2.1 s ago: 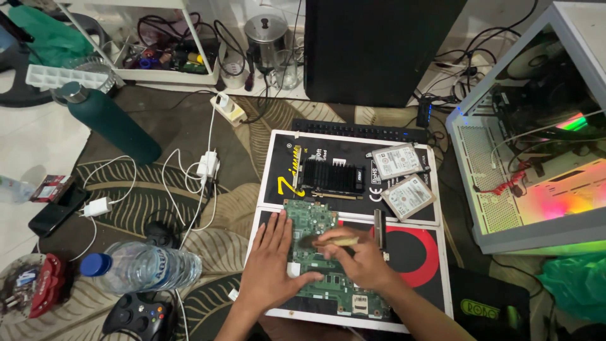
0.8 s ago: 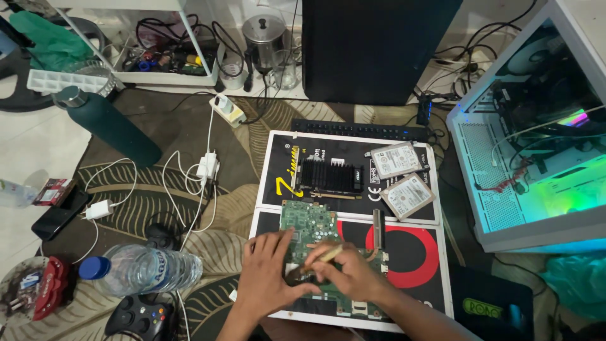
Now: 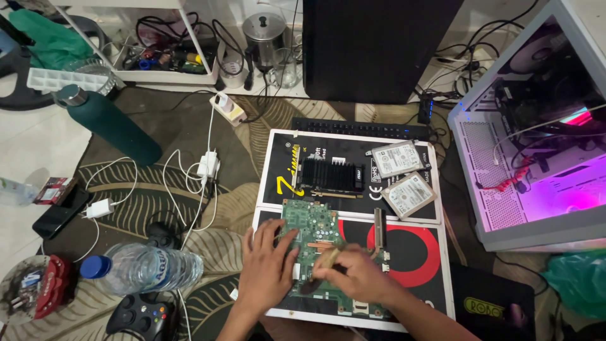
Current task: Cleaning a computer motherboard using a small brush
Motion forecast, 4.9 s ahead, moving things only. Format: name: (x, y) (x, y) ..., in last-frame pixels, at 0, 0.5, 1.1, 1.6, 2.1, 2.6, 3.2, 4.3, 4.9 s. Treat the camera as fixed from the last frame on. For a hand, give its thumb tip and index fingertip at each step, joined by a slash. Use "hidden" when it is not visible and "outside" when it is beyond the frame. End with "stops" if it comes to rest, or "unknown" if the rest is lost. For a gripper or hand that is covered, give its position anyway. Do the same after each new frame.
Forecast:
small wooden-handled brush: (321, 271) (334, 238) (349, 240) (334, 265) (353, 246) (377, 250) (379, 236) (396, 226) (412, 208)
left hand: (297, 251)/(297, 231) (295, 251)/(297, 230) (300, 252)/(297, 228) (300, 252)/(295, 224) (300, 252)/(295, 223) (307, 258)/(293, 223) stops
right hand: (316, 270)/(316, 278) (333, 238)/(336, 257) (342, 242)/(340, 246) (327, 267)/(334, 280) (345, 240)/(347, 256) (368, 251)/(378, 265) (370, 230)/(378, 246) (390, 224)/(390, 238) (411, 197)/(404, 208)

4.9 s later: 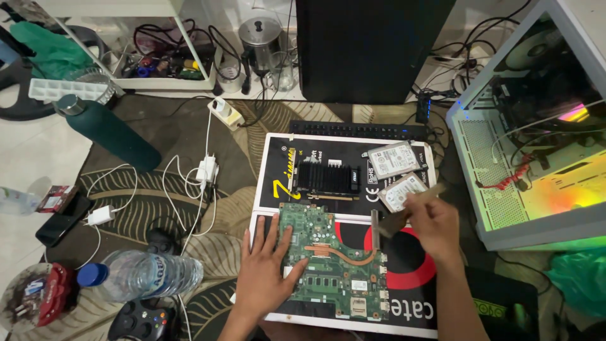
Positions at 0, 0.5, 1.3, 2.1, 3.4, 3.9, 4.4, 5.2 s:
small wooden-handled brush: (410, 208) (397, 219) (392, 222) (391, 222) (413, 203) (420, 284) (414, 278) (429, 267)
left hand: (306, 260)/(291, 225) (306, 260)/(291, 225) (306, 260)/(291, 226) (306, 260)/(291, 224) (305, 260)/(290, 225) (331, 275)/(317, 230) (377, 318)/(371, 261) (376, 319)/(373, 264)
right hand: (409, 197)/(403, 208) (397, 210)/(397, 228) (384, 213)/(385, 227) (383, 218)/(383, 233) (409, 196)/(405, 203) (428, 268)/(416, 283) (402, 288)/(401, 278) (414, 269)/(413, 262)

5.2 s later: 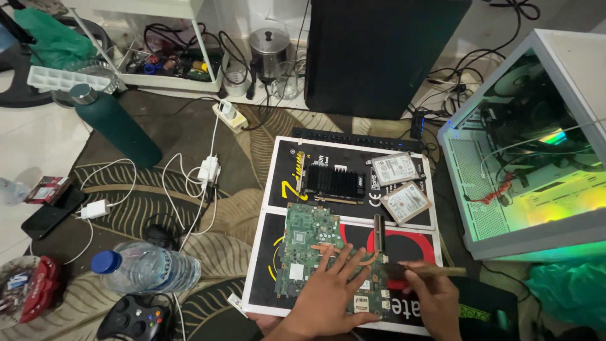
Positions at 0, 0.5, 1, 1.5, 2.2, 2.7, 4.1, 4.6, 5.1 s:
small wooden-handled brush: (424, 272) (426, 268) (417, 275) (401, 284) (415, 258) (389, 277) (395, 233) (396, 236) (392, 274)
left hand: (378, 318)/(374, 266) (378, 319)/(374, 266) (378, 320)/(365, 256) (379, 320)/(364, 256) (344, 292)/(332, 245) (342, 287)/(335, 248) (342, 287)/(335, 248) (335, 291)/(332, 246) (334, 289)/(317, 247)
right hand: (410, 273)/(409, 267) (413, 267)/(410, 261) (405, 280)/(401, 275) (393, 290)/(391, 284) (403, 259)/(400, 257) (377, 282)/(378, 281) (382, 230)/(376, 224) (381, 228)/(376, 219) (380, 270)/(376, 254)

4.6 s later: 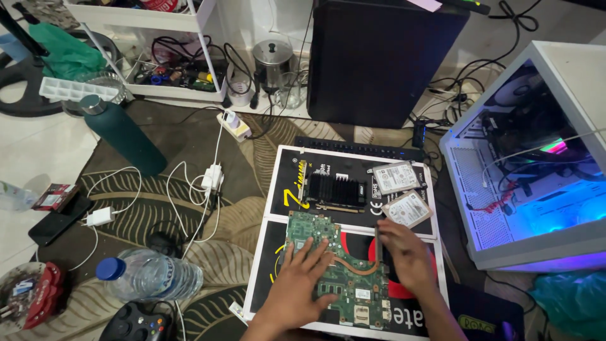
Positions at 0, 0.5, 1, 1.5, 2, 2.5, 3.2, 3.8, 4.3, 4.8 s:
small wooden-handled brush: (398, 244) (395, 282) (382, 270) (357, 317) (350, 308) (341, 277) (353, 257) (341, 259) (349, 245) (347, 255)
left hand: (337, 299)/(334, 254) (335, 297)/(319, 255) (325, 281)/(320, 254) (324, 277)/(319, 251) (310, 272)/(320, 251) (301, 280)/(319, 251) (302, 279)/(318, 251) (306, 268)/(309, 244) stops
right hand: (382, 236)/(378, 227) (382, 278)/(377, 262) (373, 281)/(365, 274) (346, 329)/(343, 321) (336, 319)/(334, 305) (334, 297)/(336, 289) (342, 271)/(347, 265) (330, 271)/(332, 268) (338, 254)/(343, 250) (335, 267)/(338, 263)

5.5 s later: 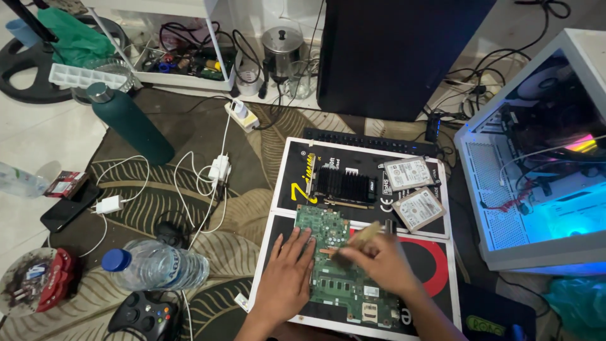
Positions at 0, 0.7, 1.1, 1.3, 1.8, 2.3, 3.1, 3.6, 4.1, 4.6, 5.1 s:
small wooden-handled brush: (355, 243) (348, 256) (349, 256) (363, 240) (341, 281) (333, 274) (331, 275) (331, 257) (323, 265) (328, 262) (331, 252)
left hand: (313, 266)/(316, 241) (312, 266)/(316, 240) (311, 267)/(315, 240) (311, 266)/(316, 240) (312, 266)/(315, 240) (300, 260)/(309, 233) (313, 268)/(308, 232) (290, 270)/(292, 236) (286, 279)/(293, 237) (284, 275)/(292, 237) (293, 262)/(294, 240)
right hand: (344, 256)/(347, 250) (335, 271)/(336, 266) (339, 264)/(344, 263) (349, 245)/(352, 246) (325, 280)/(325, 274) (320, 283)/(316, 272) (313, 278)/(309, 271) (319, 265)/(317, 252) (318, 275)/(308, 262) (324, 267)/(314, 265) (327, 257)/(318, 250)

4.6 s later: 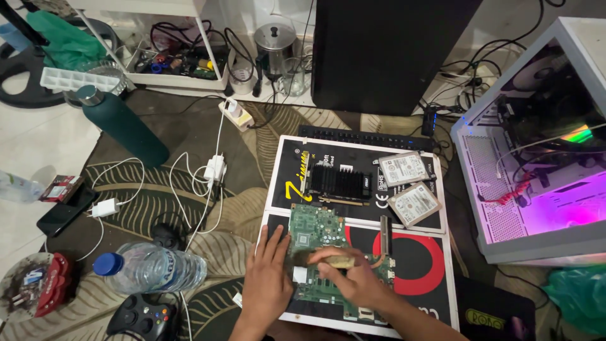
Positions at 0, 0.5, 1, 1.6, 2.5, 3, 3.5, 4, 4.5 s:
small wooden-handled brush: (324, 260) (327, 249) (326, 233) (333, 226) (365, 218) (361, 230) (340, 246) (327, 253) (329, 254)
left hand: (281, 274)/(289, 236) (290, 260)/(290, 238) (307, 263)/(292, 234) (317, 274)/(294, 234) (317, 272)/(293, 234) (316, 272)/(293, 233) (320, 275)/(293, 232) stops
right hand: (319, 265)/(310, 263) (323, 255)/(315, 248) (322, 242)/(315, 228) (330, 233)/(322, 221) (360, 220)/(354, 215) (353, 231)/(347, 236) (334, 248)/(327, 244) (324, 259)/(315, 250) (326, 259)/(318, 253)

